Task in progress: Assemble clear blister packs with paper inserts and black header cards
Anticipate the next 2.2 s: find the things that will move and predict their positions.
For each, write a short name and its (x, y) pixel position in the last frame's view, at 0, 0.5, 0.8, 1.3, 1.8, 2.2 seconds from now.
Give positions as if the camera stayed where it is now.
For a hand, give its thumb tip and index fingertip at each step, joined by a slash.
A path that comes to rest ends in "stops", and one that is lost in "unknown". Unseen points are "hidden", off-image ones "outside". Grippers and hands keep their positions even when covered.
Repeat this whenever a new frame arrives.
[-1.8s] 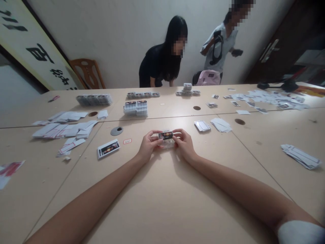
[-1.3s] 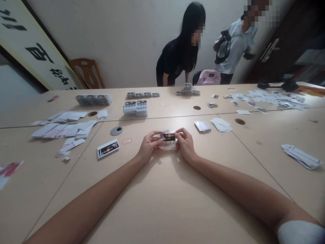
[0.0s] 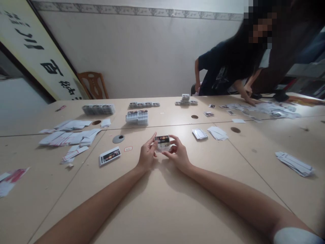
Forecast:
clear pack with black label: (162, 141) (163, 139) (162, 140) (149, 115) hidden hidden
clear blister pack: (163, 148) (163, 148) (163, 148) (167, 145) (167, 142) (167, 141)
left hand: (160, 141)/(157, 133) (166, 149)/(159, 130) (163, 153)/(164, 134) (151, 123)/(151, 113) (149, 115)/(148, 110) (150, 121)/(146, 110)
right hand: (162, 151)/(168, 136) (162, 149)/(168, 134) (160, 151)/(166, 134) (164, 146)/(167, 139) (165, 147)/(166, 143) (165, 147)/(165, 144)

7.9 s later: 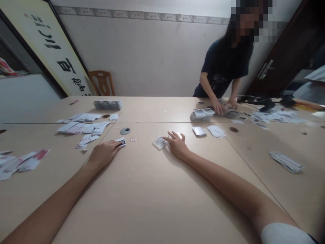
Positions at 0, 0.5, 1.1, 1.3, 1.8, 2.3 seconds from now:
black header card: hidden (118, 143) (165, 139) (164, 139) (164, 141) (161, 144)
left hand: (121, 146)/(122, 145) (116, 140)/(118, 140) (162, 145)/(167, 144) (163, 144)/(164, 139) (163, 143)/(162, 134) (159, 142)/(164, 134)
right hand: (172, 143)/(163, 138) (174, 139)/(170, 131) (168, 140)/(169, 144) (167, 141)/(170, 143) (161, 150)/(159, 141) (167, 142)/(167, 144)

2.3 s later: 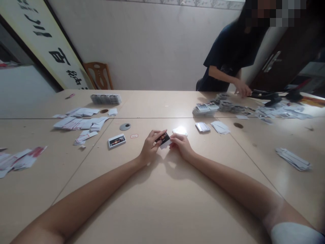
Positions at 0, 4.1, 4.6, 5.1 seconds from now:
black header card: (163, 140) (148, 131) (151, 133) (150, 136)
white backing paper: hidden (159, 155) (157, 157) (169, 156)
bunch of black and white header cards: hidden (149, 158) (149, 158) (156, 160)
left hand: (161, 139)/(166, 130) (152, 130)/(152, 129) (152, 136)/(151, 134) (161, 163)/(160, 154)
right hand: (170, 138)/(170, 141) (178, 146)/(173, 137) (161, 162)/(158, 158) (173, 148)/(169, 151)

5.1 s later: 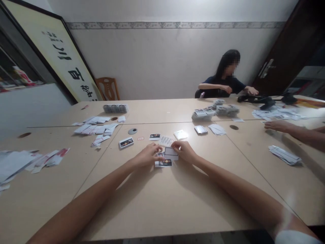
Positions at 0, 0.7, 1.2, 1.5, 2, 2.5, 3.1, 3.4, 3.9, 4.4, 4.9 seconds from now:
black header card: (155, 137) (155, 137) (155, 137) (155, 137) (155, 137) (155, 137) (155, 137) (155, 137) (155, 136) (163, 136) (165, 138)
white backing paper: (171, 153) (184, 137) (199, 130) stops
bunch of black and white header cards: (160, 156) (169, 161) (151, 164) (146, 162) (150, 163) (143, 158) (133, 146) (127, 140) stops
few black and white header cards: (164, 163) (173, 162) (152, 168) (152, 169) (153, 169) (163, 161) (176, 151) (170, 151) (163, 159) stops
left hand: (165, 159)/(163, 152) (172, 164)/(181, 155) (155, 169)/(158, 158) (150, 157)/(146, 151) (151, 175)/(154, 157) (141, 161)/(145, 154) unknown
right hand: (175, 147)/(171, 149) (190, 134)/(187, 134) (205, 126)/(205, 125) (193, 127)/(192, 125) (154, 169)/(153, 159) (154, 163)/(154, 157) (154, 164)/(152, 162) (169, 141)/(168, 143) (168, 157)/(168, 153) (167, 140)/(168, 140) (169, 140)/(169, 141)

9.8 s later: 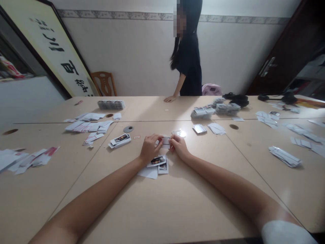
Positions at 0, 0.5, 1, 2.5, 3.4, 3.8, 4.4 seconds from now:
clear blister pack: hidden hidden hidden (162, 141) (162, 141) (162, 141) (168, 136)
black header card: (164, 141) (163, 140) (162, 139) (157, 132) (156, 131) (158, 131) hidden
white backing paper with dark outline: hidden (167, 141) (167, 141) (170, 134) (172, 132) (188, 119) (199, 121)
left hand: (163, 140)/(164, 139) (160, 139)/(162, 137) (158, 137)/(160, 136) (155, 133)/(157, 138) (155, 131)/(156, 136) (157, 132)/(156, 138) (164, 139)/(164, 142)
right hand: (170, 140)/(171, 142) (172, 140)/(173, 142) (173, 140)/(174, 142) (176, 134)/(176, 137) (177, 131)/(178, 133) (195, 122)/(195, 124) (202, 124)/(202, 124)

